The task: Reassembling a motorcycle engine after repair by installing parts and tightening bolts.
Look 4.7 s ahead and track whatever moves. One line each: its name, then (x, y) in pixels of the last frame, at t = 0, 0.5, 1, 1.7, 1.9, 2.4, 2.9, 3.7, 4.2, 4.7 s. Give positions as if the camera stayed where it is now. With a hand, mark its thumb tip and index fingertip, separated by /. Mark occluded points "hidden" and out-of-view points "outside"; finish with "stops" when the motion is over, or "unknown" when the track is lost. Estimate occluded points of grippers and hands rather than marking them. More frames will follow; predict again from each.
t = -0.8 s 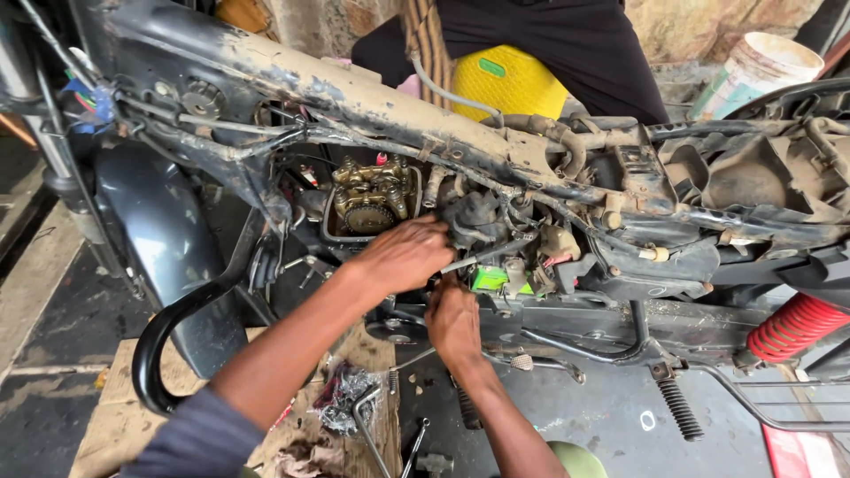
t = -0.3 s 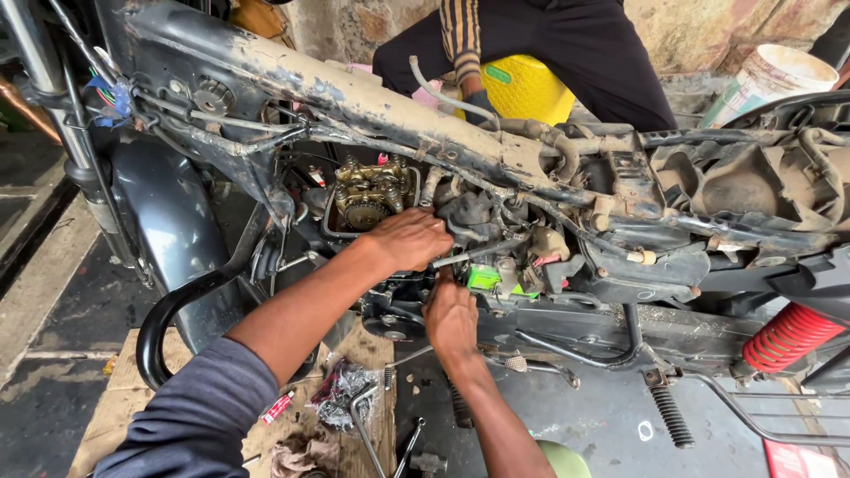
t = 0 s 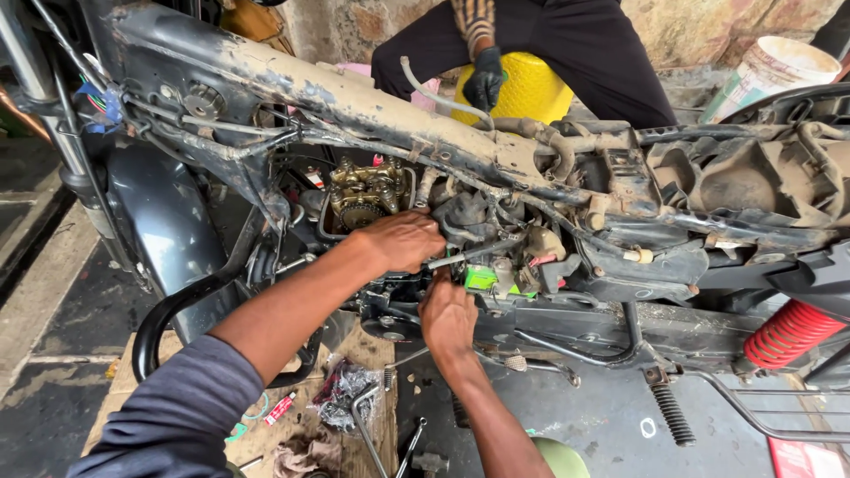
left hand: (416, 258)/(421, 253) (414, 256)/(422, 250) (417, 263)/(426, 252) (417, 259)/(425, 251) (417, 261)/(426, 250) (392, 305)/(404, 289) (429, 277)/(440, 259) (440, 263)/(449, 251) (445, 263)/(442, 242) (439, 262)/(441, 240)
right hand: (433, 293)/(439, 286) (427, 294)/(441, 285) (439, 301)/(441, 280) (441, 294)/(439, 286) (433, 290)/(439, 285) (434, 295)/(441, 289) (444, 282)/(456, 257) (459, 247)/(472, 255) (460, 265)/(466, 270) (464, 266)/(467, 268)

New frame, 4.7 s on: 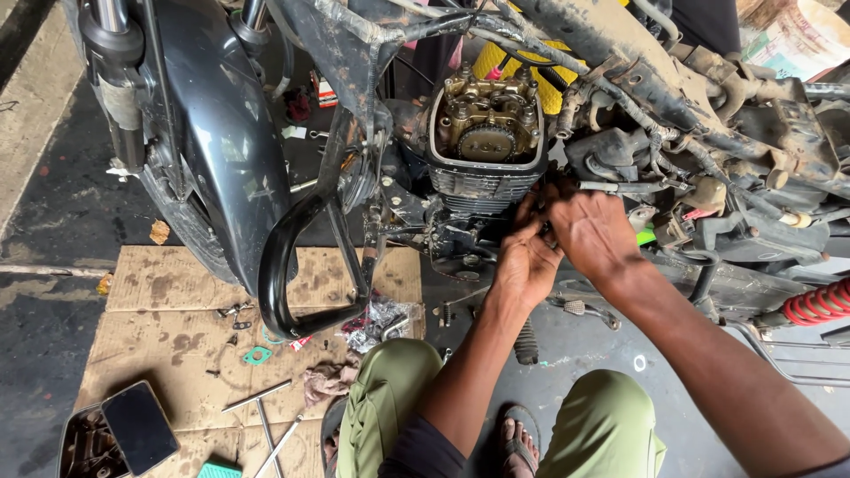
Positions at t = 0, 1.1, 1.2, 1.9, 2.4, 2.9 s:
right hand: (567, 222)/(571, 225) (560, 244)/(546, 218) (560, 242)/(546, 217) (569, 226)/(550, 205) (571, 219)/(555, 205) (562, 228)/(546, 206)

